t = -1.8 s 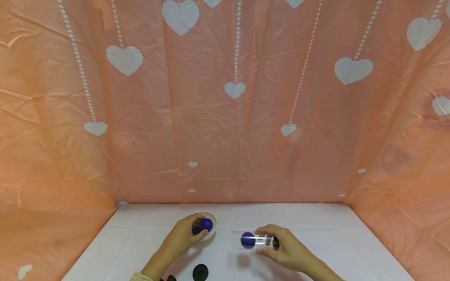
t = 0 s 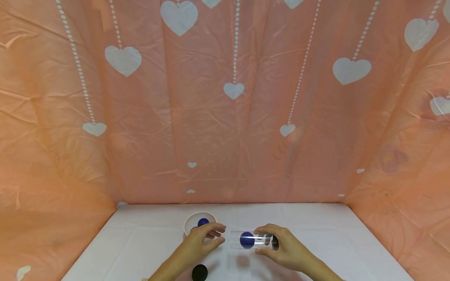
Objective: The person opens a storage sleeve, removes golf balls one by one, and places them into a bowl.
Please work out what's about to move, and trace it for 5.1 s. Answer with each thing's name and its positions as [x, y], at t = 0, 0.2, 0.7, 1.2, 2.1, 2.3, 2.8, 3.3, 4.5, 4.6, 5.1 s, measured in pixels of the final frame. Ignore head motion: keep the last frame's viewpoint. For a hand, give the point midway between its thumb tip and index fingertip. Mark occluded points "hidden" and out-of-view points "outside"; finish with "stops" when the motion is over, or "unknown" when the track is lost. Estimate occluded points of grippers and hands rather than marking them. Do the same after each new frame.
blue golf ball: [247, 240] [247, 240] [246, 241] [246, 241] [246, 242] [246, 242] [239, 243] [232, 243] [219, 229] [218, 228] [212, 225]
left hand: [223, 235] [226, 237] [229, 241] [230, 242] [230, 243] [230, 243] [230, 243] [229, 243] [216, 229] [215, 229] [211, 225]

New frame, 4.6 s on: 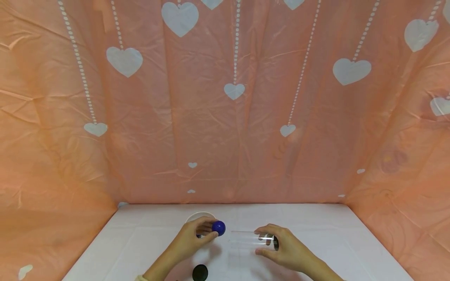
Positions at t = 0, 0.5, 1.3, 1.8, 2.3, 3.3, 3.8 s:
blue golf ball: [219, 228] [213, 225] [210, 226] [208, 227] [206, 232] stops
left hand: [215, 228] [211, 225] [208, 226] [207, 227] [205, 223] [200, 223] [193, 226]

